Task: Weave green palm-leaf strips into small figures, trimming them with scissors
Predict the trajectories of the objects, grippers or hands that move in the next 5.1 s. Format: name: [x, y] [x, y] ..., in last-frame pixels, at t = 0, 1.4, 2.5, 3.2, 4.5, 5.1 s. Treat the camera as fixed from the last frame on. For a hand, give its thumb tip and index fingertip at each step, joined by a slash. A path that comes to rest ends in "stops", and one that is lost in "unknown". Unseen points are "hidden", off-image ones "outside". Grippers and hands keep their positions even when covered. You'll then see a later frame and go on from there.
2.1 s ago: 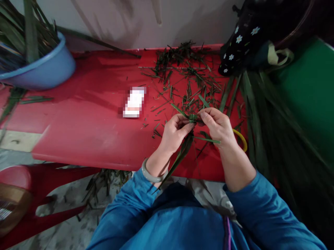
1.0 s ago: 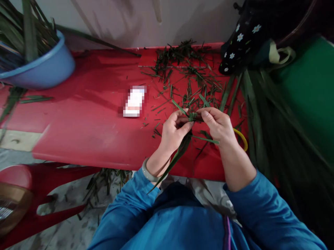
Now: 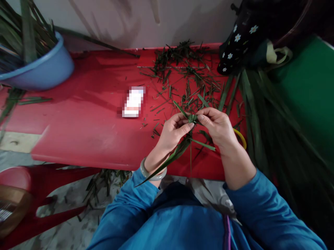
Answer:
woven green palm-leaf figure: [193, 119] [185, 112] [193, 117] [198, 117] [185, 113] [176, 112]
left hand: [195, 125]/[191, 118] [186, 120]/[183, 115] [185, 116]/[185, 125] [201, 129]/[196, 129] [189, 119]/[188, 126] [177, 116]/[178, 114]
right hand: [196, 116]/[194, 117] [189, 124]/[189, 127] [203, 119]/[199, 123] [203, 120]/[202, 119] [196, 119]/[195, 120] [189, 125]/[190, 126]

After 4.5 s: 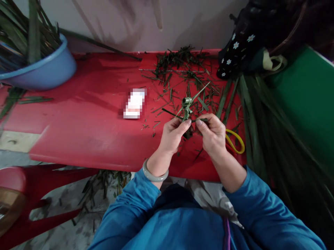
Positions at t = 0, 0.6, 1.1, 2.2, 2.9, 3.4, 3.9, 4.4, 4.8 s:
woven green palm-leaf figure: [187, 115] [178, 114] [168, 112] [185, 115] [188, 118] [189, 118] [184, 116] [185, 117] [180, 115]
left hand: [190, 121]/[189, 128] [180, 118]/[180, 116] [170, 114]/[169, 115] [186, 117]/[184, 120] [191, 120]/[189, 121] [191, 121]/[189, 121] [184, 117]/[183, 118] [188, 118]/[185, 119] [182, 115]/[179, 118]
right hand: [197, 121]/[196, 122] [191, 127]/[191, 128] [198, 122]/[194, 117] [190, 124]/[190, 126] [190, 127]/[189, 129] [192, 128]/[187, 123] [192, 129]/[185, 125] [189, 129]/[187, 130] [192, 128]/[187, 123]

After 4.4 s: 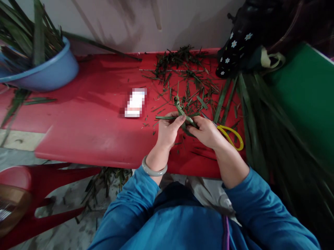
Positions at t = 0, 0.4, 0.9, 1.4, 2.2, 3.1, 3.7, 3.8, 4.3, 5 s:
woven green palm-leaf figure: [183, 115] [179, 114] [160, 109] [170, 108] [185, 112] stops
left hand: [185, 116]/[183, 117] [180, 113]/[177, 116] [158, 107]/[159, 112] [167, 107]/[170, 116] [184, 115]/[186, 114] [189, 121]/[188, 118] [191, 121]/[192, 113] [191, 120]/[191, 118] [181, 114]/[180, 126] [180, 112]/[180, 124]
right hand: [188, 127]/[186, 128] [191, 126]/[186, 121] [206, 119]/[203, 115] [212, 107]/[200, 110] [195, 114]/[191, 119] [192, 117]/[189, 116] [191, 119]/[187, 117] [192, 118]/[188, 116] [190, 118]/[188, 118] [191, 118]/[190, 120]

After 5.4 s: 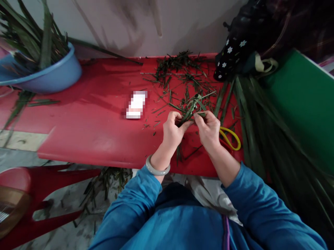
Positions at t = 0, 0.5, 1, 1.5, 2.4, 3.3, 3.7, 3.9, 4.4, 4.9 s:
woven green palm-leaf figure: [188, 113] [183, 110] [186, 112] [188, 112] [187, 114] [181, 114] [184, 113] [184, 114] [186, 113] [187, 112]
left hand: [192, 122]/[181, 119] [181, 114]/[181, 121] [186, 119]/[183, 126] [189, 118]/[187, 125] [184, 117]/[182, 125] [174, 113]/[176, 122] [177, 112]/[186, 119] [183, 115]/[187, 120] [189, 119]/[184, 122] [189, 118]/[187, 124]
right hand: [195, 115]/[195, 119] [194, 116]/[194, 113] [193, 116]/[192, 116] [194, 115]/[193, 118] [190, 120]/[188, 121] [185, 121]/[182, 122] [193, 115]/[186, 116] [192, 116]/[186, 112] [190, 116]/[188, 117] [192, 116]/[190, 116]

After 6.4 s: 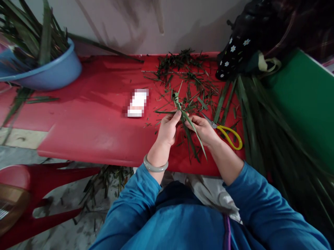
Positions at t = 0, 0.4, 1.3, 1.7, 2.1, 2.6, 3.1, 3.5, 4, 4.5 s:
woven green palm-leaf figure: [181, 111] [183, 112] [185, 113] [185, 113] [185, 113] [190, 114] [192, 114] [193, 114] [192, 116] [197, 118]
left hand: [181, 111]/[184, 115] [184, 112]/[188, 118] [185, 114]/[188, 119] [185, 114]/[187, 119] [184, 114]/[184, 118] [191, 119]/[191, 123] [194, 121]/[192, 124] [194, 120]/[193, 123] [192, 118]/[193, 120] [195, 122]/[195, 124]
right hand: [185, 122]/[189, 125] [185, 124]/[183, 125] [179, 131]/[180, 134] [180, 134]/[183, 136] [191, 119]/[189, 119] [191, 117]/[192, 115] [192, 116]/[194, 118] [194, 115]/[194, 118] [200, 111]/[194, 110] [200, 113]/[199, 113]

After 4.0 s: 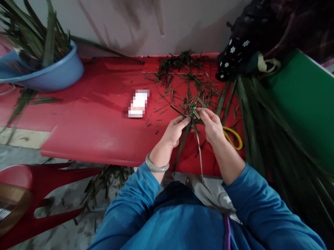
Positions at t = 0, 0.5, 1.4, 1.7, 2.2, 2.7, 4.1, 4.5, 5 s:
woven green palm-leaf figure: [192, 116] [197, 118] [181, 113] [180, 113] [181, 111] [186, 114] [185, 114] [190, 112] [188, 110]
scissors with red and yellow handles: [225, 129] [225, 129] [225, 129] [218, 131] [230, 133] [221, 134] [208, 149] [217, 145] [210, 143]
left hand: [192, 118]/[193, 120] [196, 122]/[195, 124] [183, 111]/[183, 113] [181, 110]/[180, 114] [183, 111]/[181, 113] [187, 113]/[184, 117] [186, 114]/[185, 111] [189, 118]/[186, 105] [187, 117]/[186, 106]
right hand: [200, 111]/[194, 111] [200, 113]/[199, 113] [208, 124]/[207, 121] [220, 140]/[220, 133] [218, 139]/[222, 123] [211, 135]/[212, 125] [202, 149]/[200, 141] [211, 145]/[206, 137] [205, 145]/[202, 137]

